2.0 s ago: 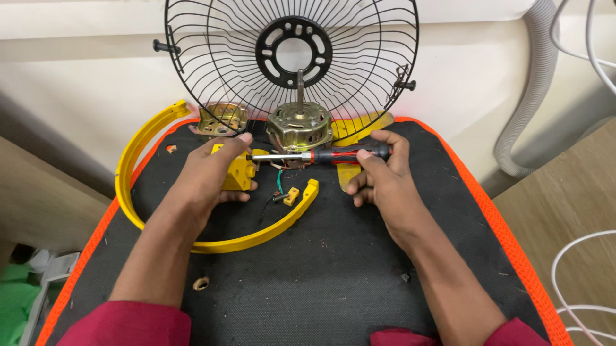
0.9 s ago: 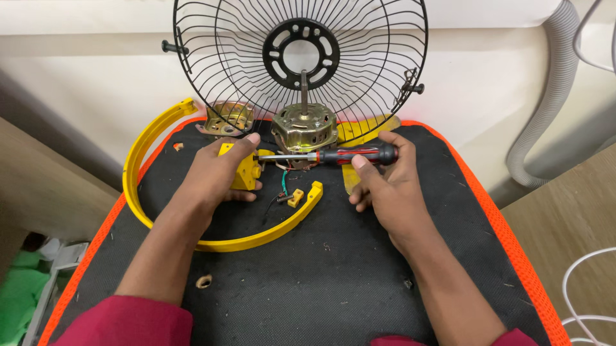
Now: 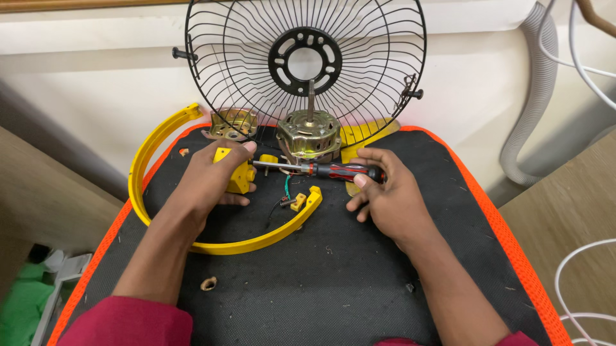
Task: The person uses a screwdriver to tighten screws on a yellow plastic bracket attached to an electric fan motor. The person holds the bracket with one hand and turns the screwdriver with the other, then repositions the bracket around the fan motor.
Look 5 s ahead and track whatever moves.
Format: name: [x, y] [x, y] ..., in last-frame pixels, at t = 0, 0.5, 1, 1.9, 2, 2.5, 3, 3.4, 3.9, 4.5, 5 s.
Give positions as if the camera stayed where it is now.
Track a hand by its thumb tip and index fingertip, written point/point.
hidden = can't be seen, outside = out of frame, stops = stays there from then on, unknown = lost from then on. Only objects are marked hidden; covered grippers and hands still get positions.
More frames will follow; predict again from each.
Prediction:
right hand: [357, 176]/[359, 156] [364, 153]/[361, 152] [372, 156]/[367, 153] [378, 143]/[361, 152] [370, 147]/[360, 163] [366, 149]/[363, 150] [367, 142]/[363, 150] [363, 144]/[362, 149] [364, 142]/[361, 158] [361, 140]/[357, 153] [362, 142]/[367, 140]

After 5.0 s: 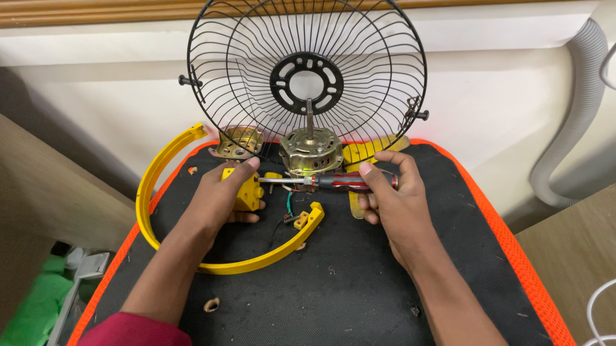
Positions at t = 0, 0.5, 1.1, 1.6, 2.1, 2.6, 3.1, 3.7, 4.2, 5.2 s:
right hand: [367, 163]/[374, 160] [361, 160]/[368, 163] [363, 174]/[368, 171] [361, 164]/[357, 168] [367, 167]/[368, 172] [373, 163]/[375, 181] [366, 164]/[364, 178] [370, 164]/[370, 162] [369, 181]/[369, 175] [368, 171]/[363, 184]

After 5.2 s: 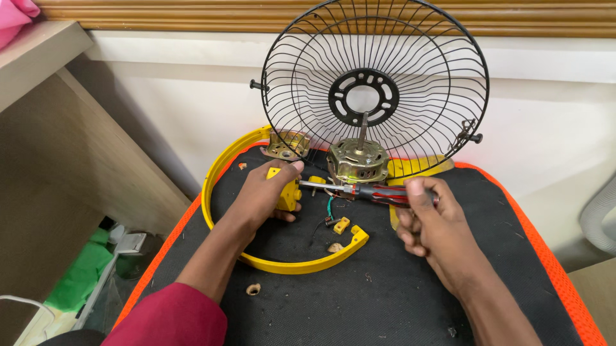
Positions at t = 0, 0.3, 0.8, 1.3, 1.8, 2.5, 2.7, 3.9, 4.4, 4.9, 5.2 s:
right hand: [417, 187]/[409, 199] [407, 199]/[413, 191] [416, 190]/[412, 189] [419, 182]/[412, 196] [418, 177]/[406, 193] [408, 187]/[408, 185] [410, 188]/[408, 195] [422, 172]/[402, 190] [418, 178]/[406, 193] [416, 176]/[403, 194] [412, 187]/[413, 189]

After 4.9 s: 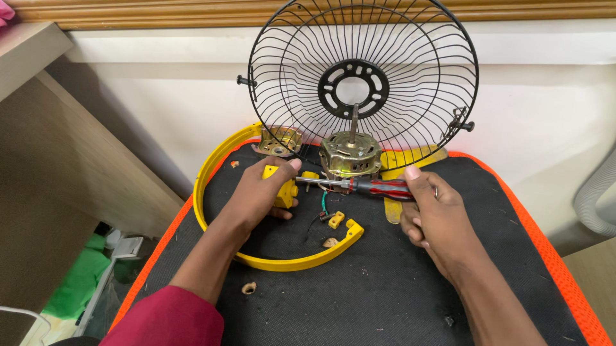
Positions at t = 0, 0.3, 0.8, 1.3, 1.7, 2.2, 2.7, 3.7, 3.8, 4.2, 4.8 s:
right hand: [409, 167]/[397, 186] [406, 178]/[407, 180] [410, 172]/[402, 187] [407, 175]/[401, 186] [425, 162]/[399, 179] [412, 165]/[397, 187] [419, 160]/[397, 183] [411, 166]/[399, 186] [409, 174]/[401, 187] [410, 177]/[401, 189] [416, 175]/[412, 181]

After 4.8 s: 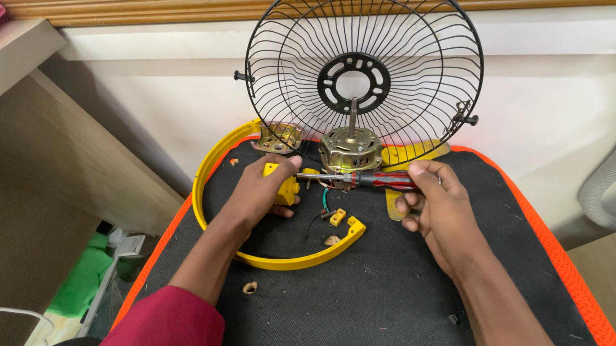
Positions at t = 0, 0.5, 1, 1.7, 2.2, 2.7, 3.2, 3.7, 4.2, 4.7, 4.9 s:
right hand: [417, 169]/[414, 175] [415, 172]/[411, 179] [414, 170]/[410, 180] [411, 163]/[402, 186] [405, 168]/[403, 181] [406, 166]/[404, 173] [419, 157]/[406, 184] [413, 163]/[404, 180] [410, 164]/[402, 180] [407, 168]/[403, 179] [408, 168]/[406, 175]

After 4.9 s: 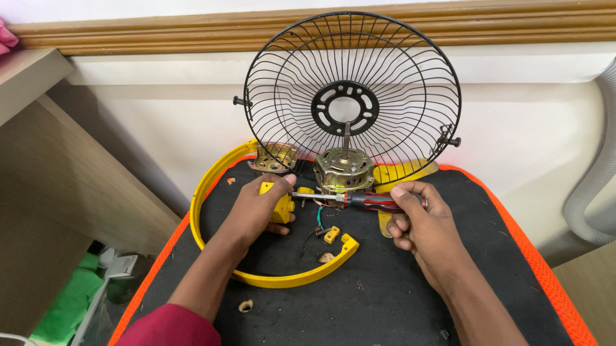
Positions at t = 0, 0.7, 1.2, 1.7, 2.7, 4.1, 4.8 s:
right hand: [397, 188]/[396, 194] [392, 190]/[393, 192] [394, 190]/[394, 195] [397, 182]/[391, 207] [389, 196]/[392, 197] [395, 182]/[392, 196] [396, 191]/[408, 180]

